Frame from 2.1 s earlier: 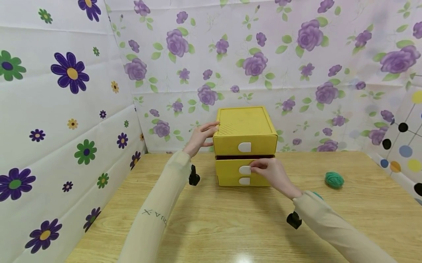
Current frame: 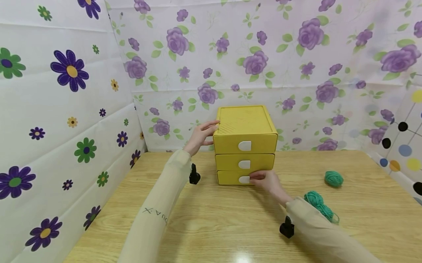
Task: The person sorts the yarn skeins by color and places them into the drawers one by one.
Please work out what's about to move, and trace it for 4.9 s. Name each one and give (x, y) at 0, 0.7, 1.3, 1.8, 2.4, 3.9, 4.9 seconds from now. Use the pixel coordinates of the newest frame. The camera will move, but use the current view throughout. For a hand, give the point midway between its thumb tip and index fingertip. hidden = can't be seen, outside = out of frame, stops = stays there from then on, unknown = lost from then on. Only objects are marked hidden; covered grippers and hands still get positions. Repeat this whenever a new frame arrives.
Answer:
yellow bottom drawer with white handle: (245, 178) (244, 179) (245, 185) (246, 190) (246, 196) (246, 200) (246, 200)
right hand: (247, 178) (246, 179) (246, 184) (248, 190) (249, 196) (260, 194) (298, 184)

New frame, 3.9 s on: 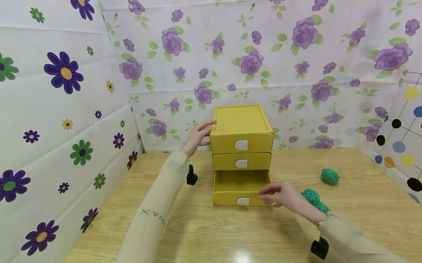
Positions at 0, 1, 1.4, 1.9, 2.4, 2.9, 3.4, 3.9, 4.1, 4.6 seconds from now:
long green yarn skein: (315, 202) (315, 202) (315, 202) (315, 202) (314, 204) (314, 203) (307, 196) (295, 187) (290, 184) (272, 182)
right hand: (256, 193) (294, 182) (305, 186) (306, 192) (303, 195) (303, 193) (297, 186) (287, 178) (282, 175) (265, 173)

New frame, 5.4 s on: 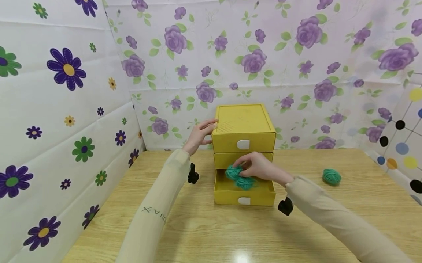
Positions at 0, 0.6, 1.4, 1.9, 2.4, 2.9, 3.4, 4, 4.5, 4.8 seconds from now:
long green yarn skein: (239, 178) (230, 182) (236, 188) stops
right hand: (234, 171) (226, 169) (233, 169) (246, 169) (272, 165) (290, 162) (310, 160) (328, 164) (330, 169) (327, 171)

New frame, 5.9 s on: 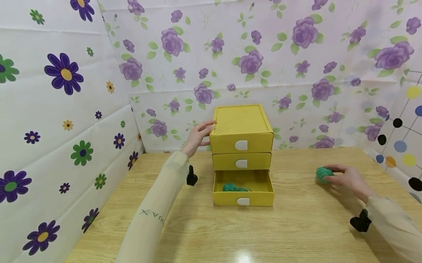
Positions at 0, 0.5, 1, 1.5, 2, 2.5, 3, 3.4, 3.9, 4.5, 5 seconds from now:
small green yarn ball: (324, 175) (318, 174) (307, 176) (297, 178) (284, 177) (272, 176) (263, 177) (263, 175) (258, 184) stops
right hand: (318, 171) (312, 170) (302, 172) (293, 174) (281, 173) (269, 173) (260, 174) (259, 173) (261, 172) (257, 176) (250, 187)

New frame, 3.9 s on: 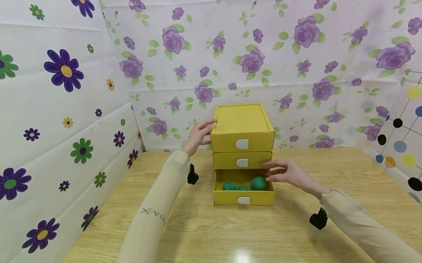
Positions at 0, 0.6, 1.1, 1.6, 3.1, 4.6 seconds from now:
right hand: (262, 171) (257, 176) (251, 186) (249, 194) (245, 192) unknown

